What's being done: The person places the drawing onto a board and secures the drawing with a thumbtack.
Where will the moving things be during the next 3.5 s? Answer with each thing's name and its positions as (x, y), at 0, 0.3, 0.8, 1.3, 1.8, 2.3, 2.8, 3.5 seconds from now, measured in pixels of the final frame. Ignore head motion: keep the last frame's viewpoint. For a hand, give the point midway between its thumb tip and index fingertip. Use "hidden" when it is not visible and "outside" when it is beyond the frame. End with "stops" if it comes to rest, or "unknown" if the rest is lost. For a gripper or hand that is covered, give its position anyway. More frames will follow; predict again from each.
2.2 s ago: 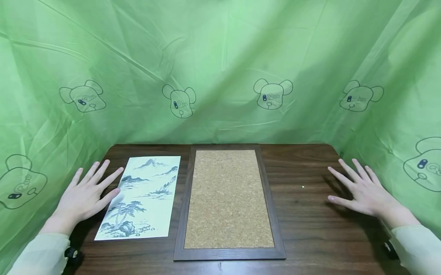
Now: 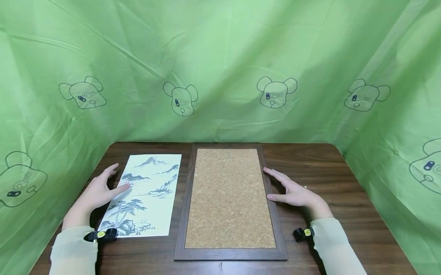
ink landscape drawing on paper: (144, 192) (144, 192) (145, 192) (138, 187) (138, 181) (134, 178) (140, 170) (214, 163)
left hand: (119, 175) (122, 180) (123, 182) (123, 181) (119, 171) (113, 166) (122, 154) (197, 153)

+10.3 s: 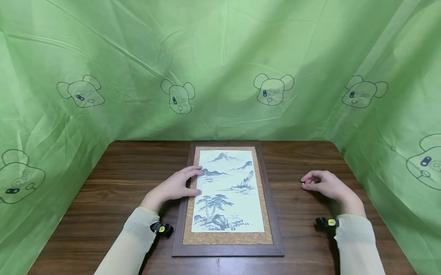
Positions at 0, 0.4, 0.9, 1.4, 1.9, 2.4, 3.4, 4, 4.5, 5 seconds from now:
small metal thumbtack: (303, 184) (302, 183) (297, 171) (291, 170) (287, 169) (283, 169) (234, 148) (227, 151) stops
right hand: (303, 185) (304, 184) (301, 172) (294, 170) (289, 170) (285, 169) (234, 148) (226, 151) stops

